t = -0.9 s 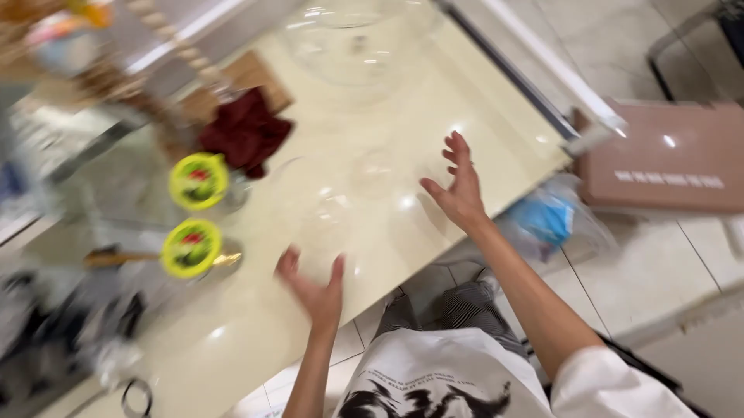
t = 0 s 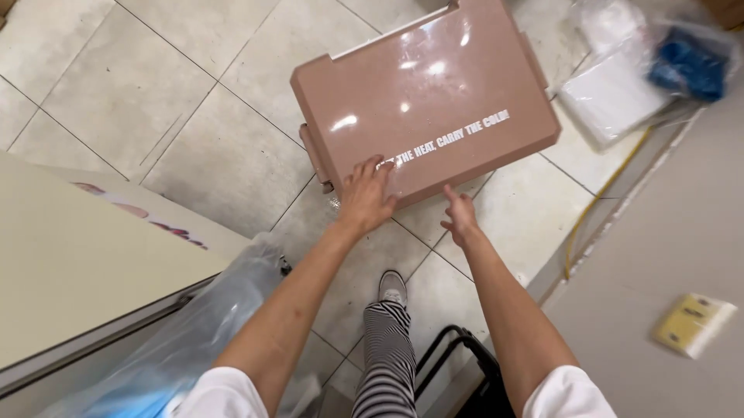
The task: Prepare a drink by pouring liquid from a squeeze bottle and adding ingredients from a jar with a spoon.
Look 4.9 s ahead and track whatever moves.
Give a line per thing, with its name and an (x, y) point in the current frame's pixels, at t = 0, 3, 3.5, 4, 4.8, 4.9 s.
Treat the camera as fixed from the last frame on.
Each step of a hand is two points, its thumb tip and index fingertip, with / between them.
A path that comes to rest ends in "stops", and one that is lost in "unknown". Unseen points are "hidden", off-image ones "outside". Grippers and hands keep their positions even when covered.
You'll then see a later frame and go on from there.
brown cooler lid: (424, 102) hidden hidden hidden outside outside
translucent squeeze bottle: hidden (338, 118) (335, 112) (376, 112) hidden hidden
right hand: (447, 187)/(457, 192) (352, 137)/(358, 103) (330, 126)/(345, 101) (366, 138)/(388, 83) unknown

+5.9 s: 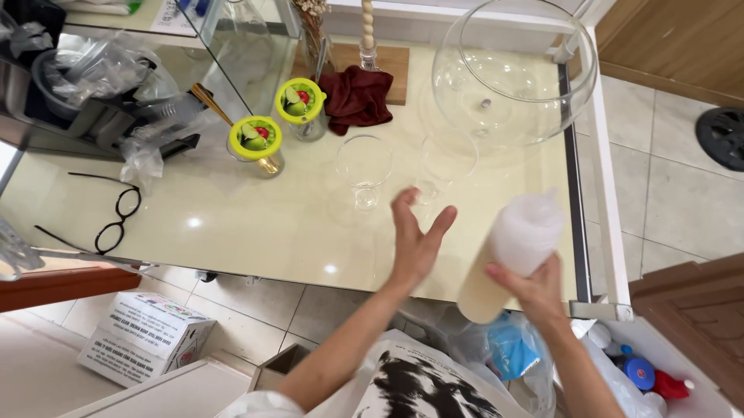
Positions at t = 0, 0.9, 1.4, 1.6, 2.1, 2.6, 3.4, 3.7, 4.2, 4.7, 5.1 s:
translucent squeeze bottle: (511, 255) (584, 145) (526, 100) (519, 100) (527, 88) (571, 88) (578, 194) (569, 194) (571, 173) (547, 130) (547, 128)
clear plastic cup: (439, 168) (460, 178) (434, 167) (434, 166) (439, 160) (444, 153) (453, 151) stops
clear plastic cup: (365, 172) (365, 172) (365, 172) (365, 172) (365, 172) (365, 172) (365, 172) (365, 172) (422, 202) (436, 191) (440, 189)
left hand: (462, 216)/(417, 184) (469, 212)/(454, 149) (453, 200)/(440, 132) (452, 199)/(437, 131) (459, 193)/(445, 124) (463, 184)/(441, 116) (441, 202)/(407, 164) (364, 203)/(318, 194) (449, 229)/(433, 164) (461, 223)/(452, 157) (466, 222)/(456, 155)
right hand: (485, 266)/(498, 234) (581, 178)/(585, 108) (560, 61)/(522, 57) (558, 60)/(516, 54) (557, 65)/(523, 57) (591, 120)/(584, 43) (545, 205)/(574, 162) (538, 208)/(567, 161) (551, 199)/(546, 141) (552, 123)/(525, 114) (559, 110)/(535, 103)

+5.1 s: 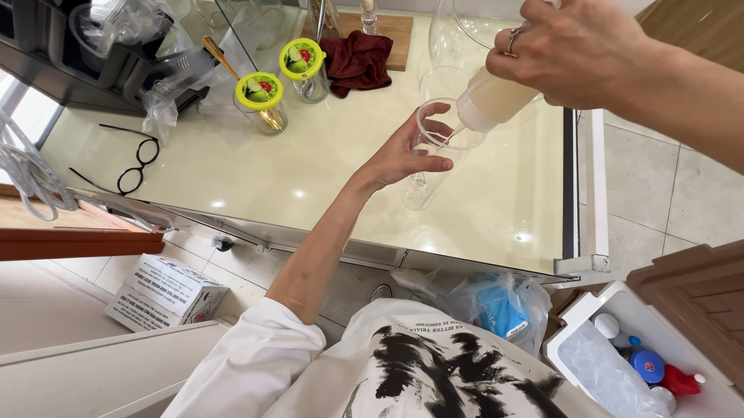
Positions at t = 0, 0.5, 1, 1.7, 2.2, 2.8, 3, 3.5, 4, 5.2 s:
translucent squeeze bottle: (525, 72) (541, 75) (559, 82) (629, 41) (638, 61) (568, 112) (566, 122) (546, 134) (519, 143) (499, 122)
clear plastic cup: (437, 151) (445, 150) (455, 151) (451, 159) (452, 156) (426, 75) (403, 34) (385, 66) (384, 123) (400, 128)
left hand: (449, 167)/(446, 109) (456, 168)/(455, 108) (464, 172)/(463, 112) (458, 177)/(458, 119) (458, 174)/(462, 115) (418, 77)/(433, 14) (398, 41)/outside (392, 85)/(386, 16) (398, 140)/(370, 86) (412, 146)/(394, 88)
right hand: (538, 54)/(515, 48) (547, 63)/(527, 56) (570, 75)/(530, 64) (557, 86)/(524, 68) (589, 106)/(545, 62) (532, 128)/(562, 70) (529, 136)/(560, 86) (515, 147)/(544, 104) (488, 153)/(524, 117) (489, 151)/(501, 99)

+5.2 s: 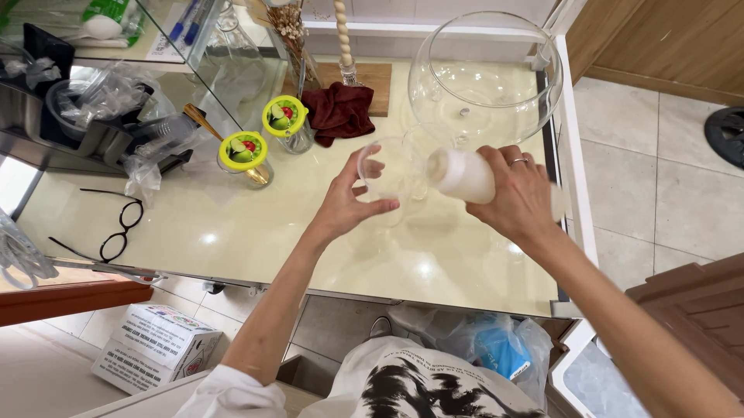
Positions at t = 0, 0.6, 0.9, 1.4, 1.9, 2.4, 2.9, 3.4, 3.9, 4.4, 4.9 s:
translucent squeeze bottle: (482, 180) (500, 195) (504, 199) (511, 194) (510, 193) (516, 193) (517, 192) (517, 196) outside (675, 349) (601, 335)
clear plastic cup: (386, 183) (370, 179) (376, 180) stops
left hand: (399, 206)/(377, 148) (379, 200)/(344, 149) (386, 212)/(325, 166) (530, 190)/(532, 153) (532, 195)/(535, 152) (529, 196)/(541, 153) (527, 197)/(548, 152) (536, 210)/(547, 159) outside (681, 364)/(685, 322) (597, 347)/(607, 320)
right hand: (475, 202)/(482, 153) (475, 218)/(525, 162) (563, 201)/(617, 143) (552, 166)/(549, 158) (556, 164)/(556, 154) (552, 173)/(546, 162) (558, 176)/(553, 163) (548, 189)/(546, 163) outside outside (620, 383)/(664, 394)

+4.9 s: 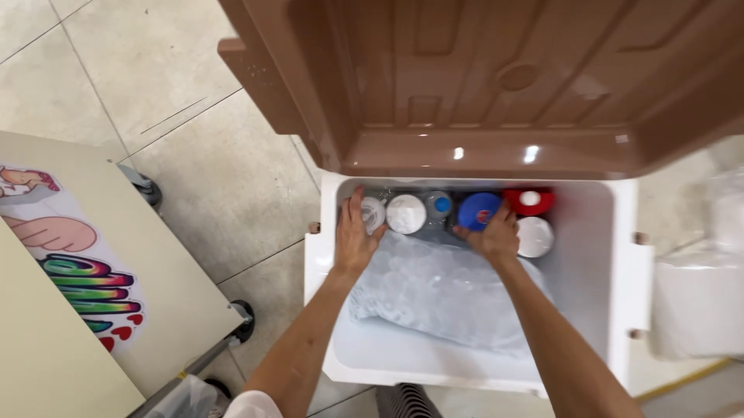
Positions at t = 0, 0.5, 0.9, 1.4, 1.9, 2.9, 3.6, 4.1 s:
clear jar of brown preserve: (477, 219) (484, 220) outside hidden hidden hidden hidden hidden
blue jar lid: (480, 212) (496, 220) outside hidden hidden hidden hidden hidden
left hand: (384, 229)/(358, 187) (386, 255)/(360, 218) outside unknown
right hand: (455, 232)/(510, 198) (470, 235)/(526, 204) outside/(653, 362) unknown

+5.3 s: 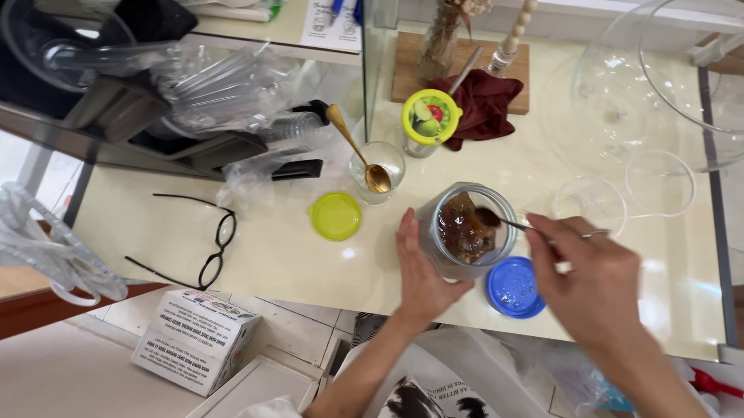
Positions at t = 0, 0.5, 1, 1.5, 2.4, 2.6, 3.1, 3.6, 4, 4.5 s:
clear jar of brown preserve: (464, 235) (455, 225) (457, 223) (457, 217) (463, 219) (473, 217) (465, 209) (460, 214) (469, 228) (469, 227)
long silver spoon: (529, 230) (486, 210) (510, 233) (518, 227) (532, 237) (546, 247) (669, 257) (656, 240) (524, 224) (523, 227)
left hand: (477, 276)/(415, 218) (452, 266)/(416, 193) (454, 264)/(423, 188) (452, 260)/(421, 182) (456, 260)/(431, 183) (459, 260)/(444, 180) (456, 255)/(438, 173) (453, 258)/(429, 179) (455, 265)/(446, 196) (452, 266)/(445, 195)
right hand: (532, 234)/(529, 218) (509, 205)/(501, 201) (538, 233)/(525, 230) (561, 232)/(547, 229) (580, 242)/(565, 238) (595, 257)/(579, 252) outside/(731, 283) (697, 261)/(688, 251) (533, 212)/(531, 207) (565, 229)/(549, 226)

